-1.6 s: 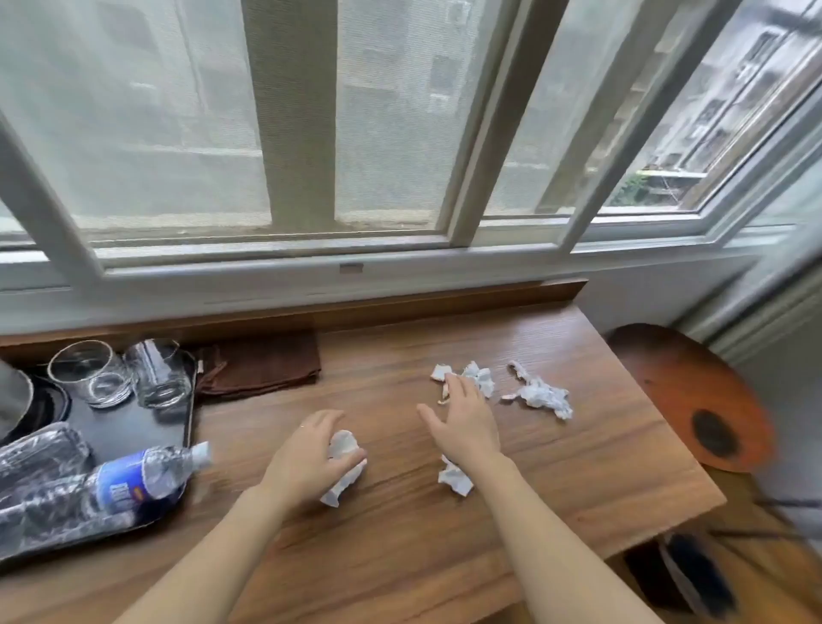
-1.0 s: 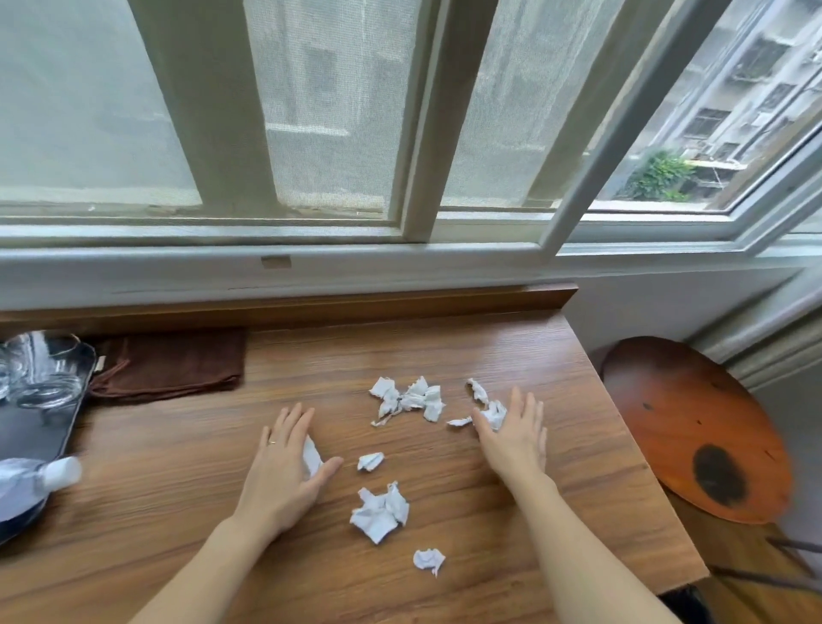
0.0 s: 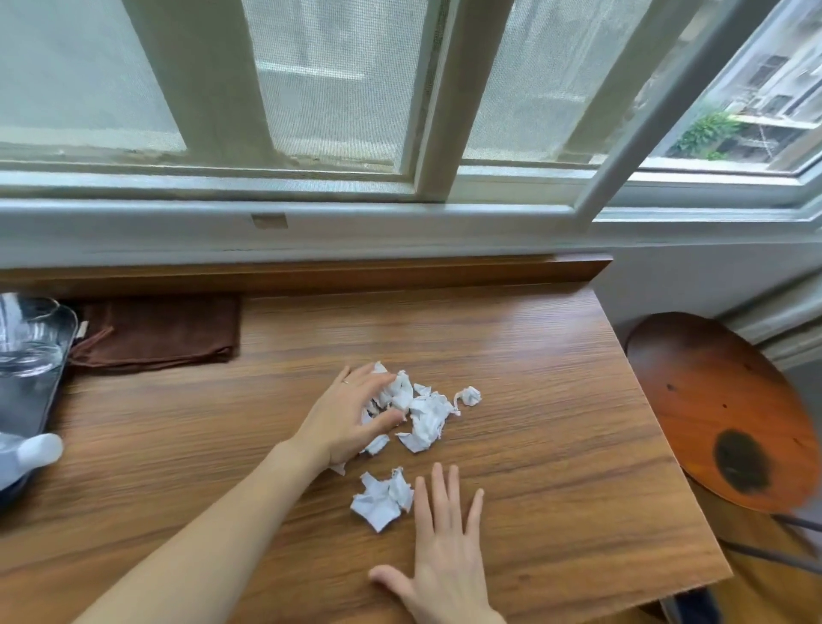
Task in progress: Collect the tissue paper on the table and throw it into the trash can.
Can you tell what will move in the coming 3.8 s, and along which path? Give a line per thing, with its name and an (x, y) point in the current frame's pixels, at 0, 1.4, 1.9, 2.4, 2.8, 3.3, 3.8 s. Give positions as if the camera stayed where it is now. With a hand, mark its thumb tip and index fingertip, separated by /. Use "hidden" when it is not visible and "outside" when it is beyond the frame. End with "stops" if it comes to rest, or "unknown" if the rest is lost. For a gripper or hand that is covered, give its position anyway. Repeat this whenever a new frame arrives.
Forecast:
crumpled white tissue pieces: (405, 418) (377, 480) (374, 466) (444, 451) outside outside (789, 595)
left hand: (403, 409)/(398, 373) (385, 502)/(381, 434) (403, 491)/(377, 419) (471, 485)/(455, 390) outside outside (803, 618)/(768, 580)
right hand: (365, 567)/(418, 478) (371, 557)/(382, 431) (368, 483)/(374, 424) (422, 447)/(441, 403) (779, 541)/(768, 484) outside (760, 591)/(755, 584)

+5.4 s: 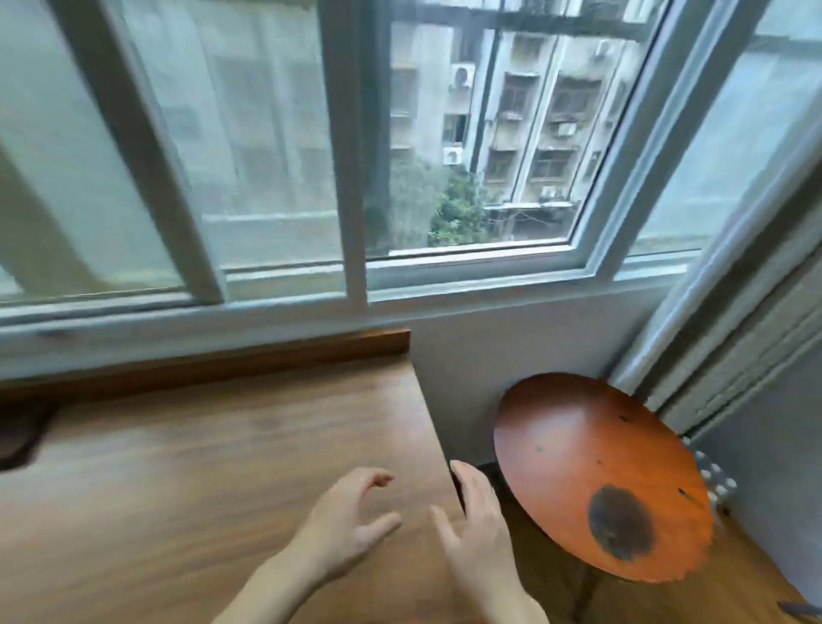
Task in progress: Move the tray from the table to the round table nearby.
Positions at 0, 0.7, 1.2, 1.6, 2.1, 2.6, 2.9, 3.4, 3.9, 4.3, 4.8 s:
left hand: (401, 519)/(395, 479) (12, 571)/(4, 544) outside outside outside outside outside outside outside outside outside
right hand: (434, 492)/(454, 463) (99, 556)/(131, 514) outside outside outside outside outside outside outside outside outside

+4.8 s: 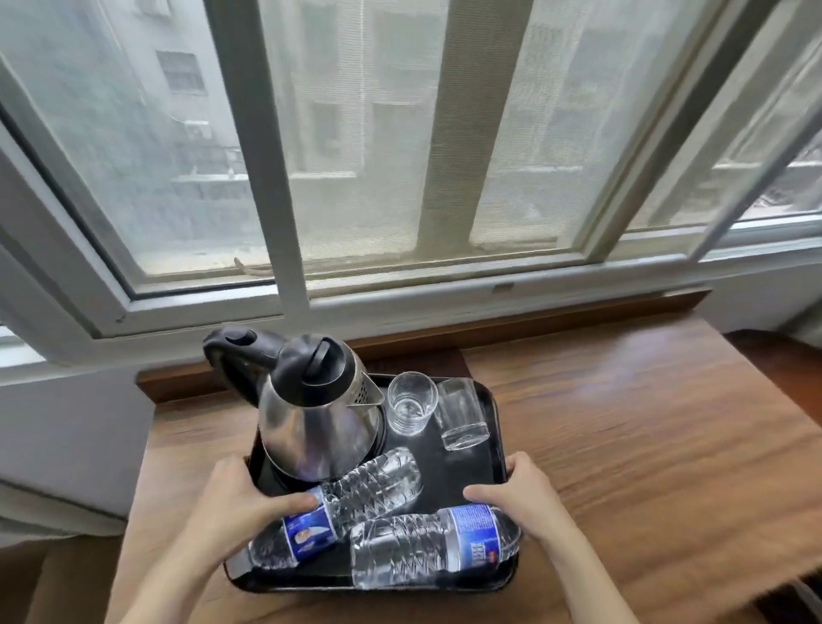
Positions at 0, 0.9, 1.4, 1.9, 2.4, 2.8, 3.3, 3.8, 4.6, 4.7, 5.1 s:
black tray with kettle, bottles and glasses: (375, 489) outside outside outside outside outside outside outside outside stops
left hand: (324, 507)/(290, 487) (813, 528)/(751, 490) outside outside outside outside/(807, 394) outside/(798, 397) outside/(775, 400) outside outside outside/(821, 350)
right hand: (464, 493)/(497, 475) outside outside outside outside outside outside outside outside outside outside

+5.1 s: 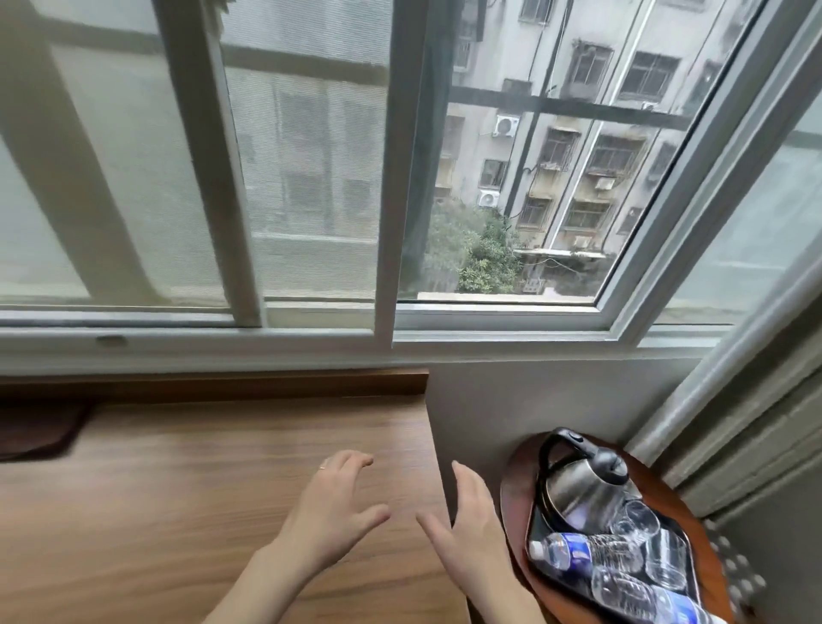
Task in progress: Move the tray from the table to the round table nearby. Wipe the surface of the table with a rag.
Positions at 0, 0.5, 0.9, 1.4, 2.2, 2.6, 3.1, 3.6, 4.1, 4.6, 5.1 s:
folded brown rag: (39, 431) (39, 431) (39, 431) (39, 431) (39, 431) (39, 433) outside outside outside outside outside
left hand: (392, 502)/(377, 451) (259, 553)/(249, 499) (53, 557)/(63, 507) outside outside outside outside outside outside outside outside
right hand: (421, 509)/(455, 458) (314, 523)/(337, 458) (115, 548)/(148, 478) outside outside outside outside outside outside outside outside

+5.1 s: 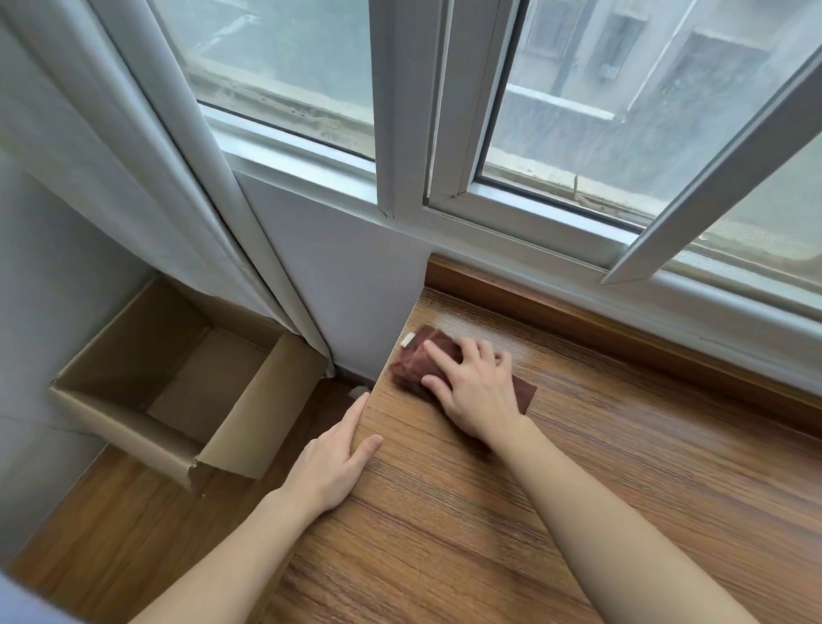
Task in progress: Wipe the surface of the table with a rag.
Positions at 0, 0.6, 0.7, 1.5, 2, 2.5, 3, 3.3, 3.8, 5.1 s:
folded brown rag: (461, 378) (431, 440) (424, 466) (379, 579) (470, 373) (441, 406) (386, 578) (368, 613) (465, 420) (497, 364)
left hand: (380, 433)/(372, 390) (349, 447)/(359, 418) (336, 449)/(348, 423) (357, 459)/(359, 417) (359, 447)/(360, 402) (352, 438)/(361, 402) (348, 436)/(358, 408) (355, 437)/(365, 401) (365, 432)/(374, 396) (389, 425)/(376, 376)
right hand: (426, 376)/(431, 347) (394, 454)/(398, 414) (383, 484)/(388, 441) (335, 617)/(334, 554) (440, 366)/(446, 344) (409, 409)/(412, 378) outside/(342, 562) outside/(325, 598) (433, 419)/(439, 391) (473, 364)/(477, 341)

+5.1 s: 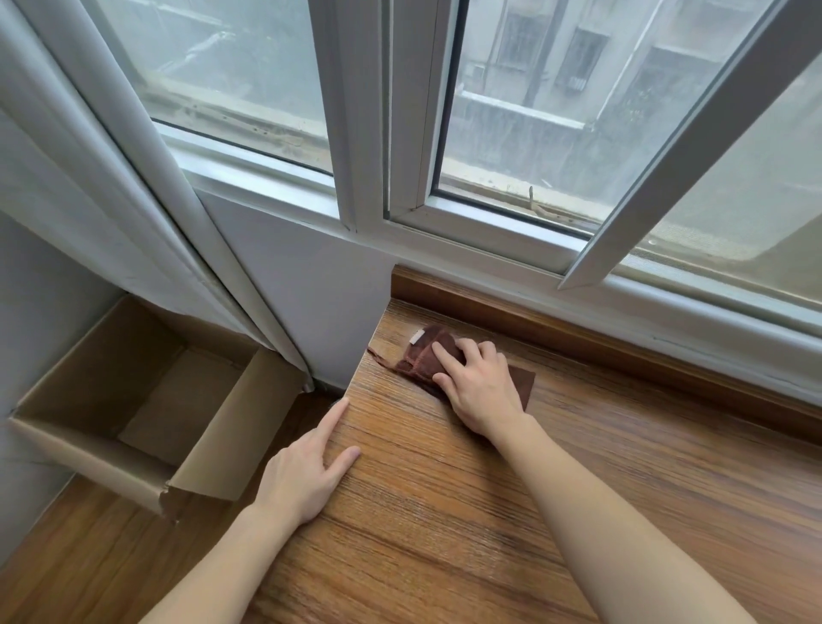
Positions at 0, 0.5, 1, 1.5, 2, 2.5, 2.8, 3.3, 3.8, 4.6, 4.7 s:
folded brown rag: (465, 372) (449, 512) outside (481, 468) (507, 365) (474, 386) (477, 469) (474, 616) outside (523, 434) (526, 426)
left hand: (355, 439)/(341, 390) (360, 451)/(349, 400) (373, 461)/(356, 409) (381, 460)/(368, 401) (383, 455)/(368, 393) (384, 454)/(366, 392) (382, 457)/(366, 395) (386, 471)/(366, 414) (392, 470)/(374, 409) (397, 475)/(388, 411) (396, 475)/(388, 410)
right hand: (439, 373)/(443, 349) (416, 523)/(417, 479) outside (447, 472)/(450, 437) (482, 358)/(487, 338) (448, 384)/(455, 362) (444, 475)/(449, 440) outside/(435, 576) outside (488, 434)/(505, 397) (492, 423)/(519, 387)

